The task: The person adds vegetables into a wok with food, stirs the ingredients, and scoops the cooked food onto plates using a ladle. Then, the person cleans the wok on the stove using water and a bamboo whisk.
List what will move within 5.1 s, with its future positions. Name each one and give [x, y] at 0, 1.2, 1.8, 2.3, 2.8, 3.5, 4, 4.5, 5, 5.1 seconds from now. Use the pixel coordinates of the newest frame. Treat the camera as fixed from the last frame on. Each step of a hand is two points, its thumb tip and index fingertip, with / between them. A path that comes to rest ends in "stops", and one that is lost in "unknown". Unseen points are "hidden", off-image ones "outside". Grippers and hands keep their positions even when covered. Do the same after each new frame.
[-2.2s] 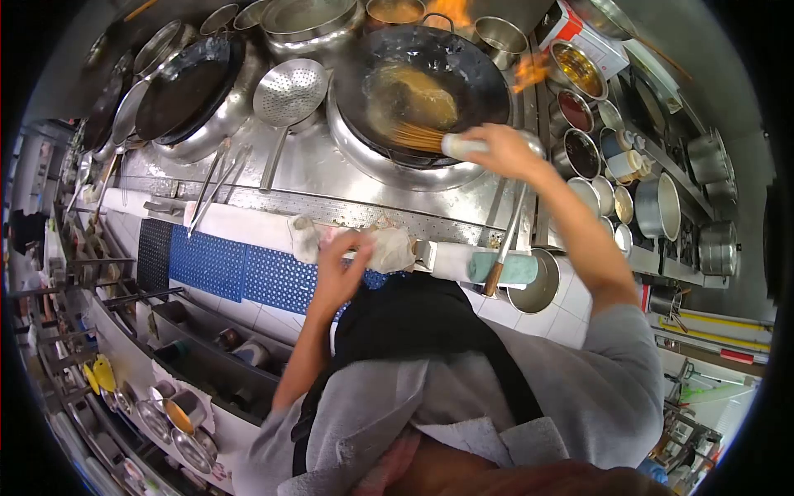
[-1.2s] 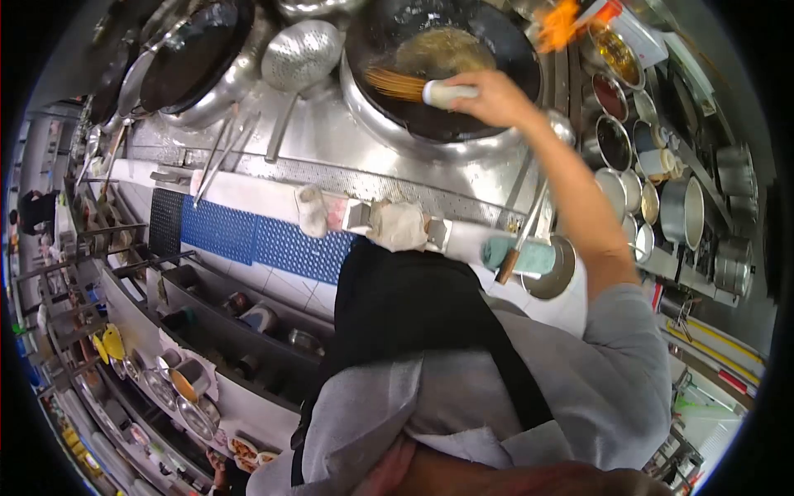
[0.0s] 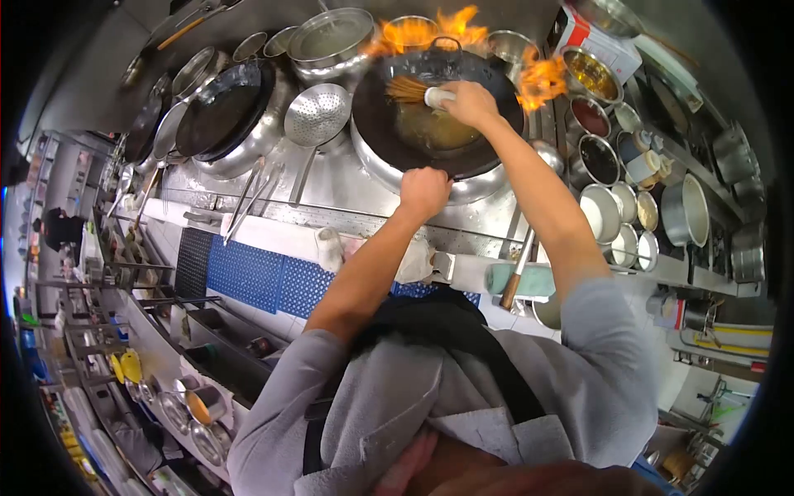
black wok: [434, 109] [386, 127] [416, 114] [429, 106] [428, 106] [425, 111] stops
bamboo whisk with white handle: [422, 94] [568, 142] [580, 83] [483, 35] [476, 42] [434, 136] [487, 121] [495, 74] [496, 67] [456, 78]
left hand: [455, 185]/[438, 186] [407, 236]/[395, 253] [447, 194]/[431, 198] [452, 177]/[438, 181] [450, 175]/[439, 180] [446, 178]/[436, 182] [441, 179]/[436, 178] [443, 180]/[436, 183] [394, 196]/[393, 186] [408, 198]/[407, 189]
right hand: [444, 101]/[444, 89] [579, 194]/[590, 181] [580, 121]/[578, 115] [480, 53]/[492, 41] [478, 77]/[484, 57] [461, 132]/[454, 115] [500, 129]/[493, 108] [506, 105]/[508, 89] [498, 100]/[495, 81] [468, 103]/[470, 87]

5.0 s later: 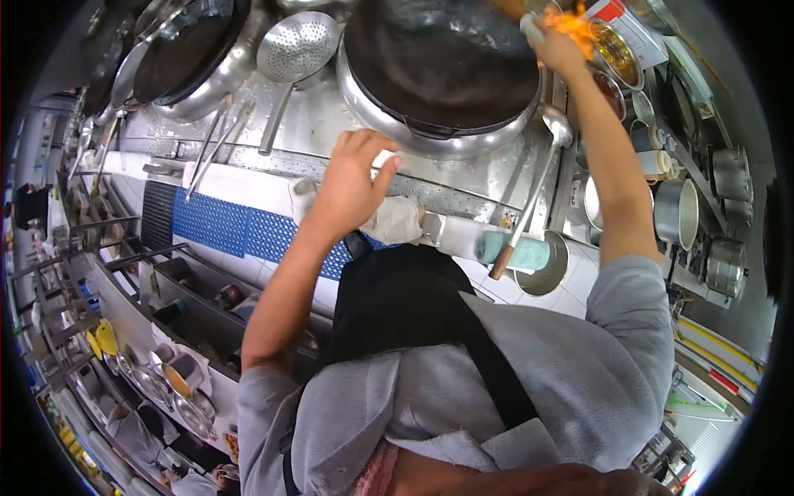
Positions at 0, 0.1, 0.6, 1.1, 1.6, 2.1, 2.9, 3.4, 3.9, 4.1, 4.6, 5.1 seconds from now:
bamboo whisk with white handle: [526, 22] [475, 24] [478, 38] [423, 31] [480, 34] [455, 49] [547, 70] [527, 63] [440, 100] [601, 66] [518, 198] [512, 207]
steel ladle with wooden grip: [536, 193] [536, 193] [536, 193] [536, 193] [536, 193] [536, 193] [536, 193] [536, 193] [536, 193] [536, 193] [536, 193] [566, 211]
left hand: [397, 162]/[396, 148] [413, 165]/[412, 152] [453, 144]/[441, 140] [452, 140]/[443, 142] [455, 142]/[442, 142] [450, 142]/[444, 139] [448, 139]/[441, 134] [455, 143]/[439, 144] [454, 139]/[437, 142] [455, 144]/[438, 146] [454, 145]/[439, 144] [487, 249]/[491, 223]
right hand: [521, 57]/[520, 36] [486, 54]/[490, 36] [498, 58]/[499, 42] [447, 56]/[457, 46] [495, 57]/[501, 41] [479, 74]/[482, 59] [562, 94]/[552, 73] [532, 102]/[523, 76] [486, 111]/[468, 82] [591, 88]/[604, 70] [508, 247]/[539, 218] [549, 254]/[552, 257]

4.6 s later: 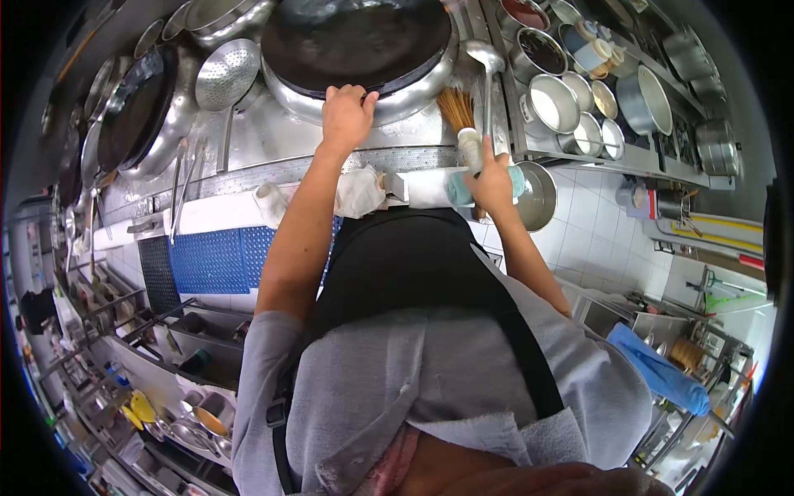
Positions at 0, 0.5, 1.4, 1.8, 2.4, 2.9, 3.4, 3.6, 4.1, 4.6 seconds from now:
steel ladle with wooden grip: [488, 122] [520, 123] outside outside [191, 57] [223, 167] [335, 204] [429, 157] outside outside
perforated steel skimmer: [228, 89] [228, 89] [228, 89] [225, 90] [204, 131] [213, 113] [215, 102] [216, 102] [219, 107] [213, 163]
left hand: [375, 97]/[364, 102] [449, 184]/[445, 159] [311, 150]/[293, 135] [228, 149]/[215, 153] [204, 187]/[209, 189] [213, 169]/[217, 171] [198, 157]/[196, 161] [203, 171]/[199, 174] [210, 169]/[207, 165] [205, 239]/[203, 232]
right hand: [472, 177]/[491, 138] [516, 170]/[522, 172] [399, 70]/[399, 58] [260, 15]/[263, 14] [212, 61]/[213, 65] [272, 187]/[265, 188] [393, 256]/[398, 242] [472, 212]/[473, 194] outside [248, 9]/[252, 11]

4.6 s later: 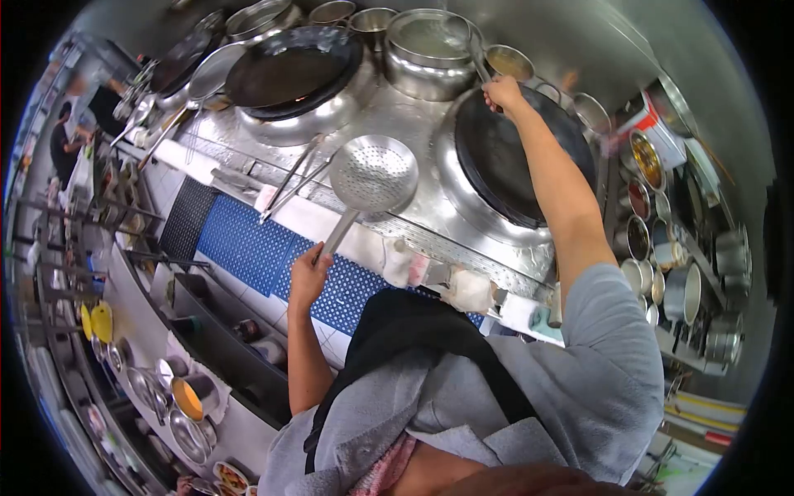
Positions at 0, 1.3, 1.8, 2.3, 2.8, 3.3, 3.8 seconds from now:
steel ladle with wooden grip: [479, 62] [425, 51] [463, 43] [452, 81] [452, 220] [527, 319] [619, 284]
perforated steel skimmer: [366, 188] [367, 181] [365, 183] [383, 132] [387, 119] stops
left hand: [328, 255]/[322, 244] [337, 252]/[329, 239] [338, 254]/[329, 241] [358, 188]/[350, 180] [332, 189]/[326, 183] [410, 298]/[397, 310] [484, 278]/[478, 279]
right hand: [486, 85]/[487, 89] [451, 69]/[451, 72] [475, 76]/[478, 73] [475, 102]/[474, 106] [487, 264]/[480, 265] [547, 371]/[542, 353] [614, 327]/[615, 312]

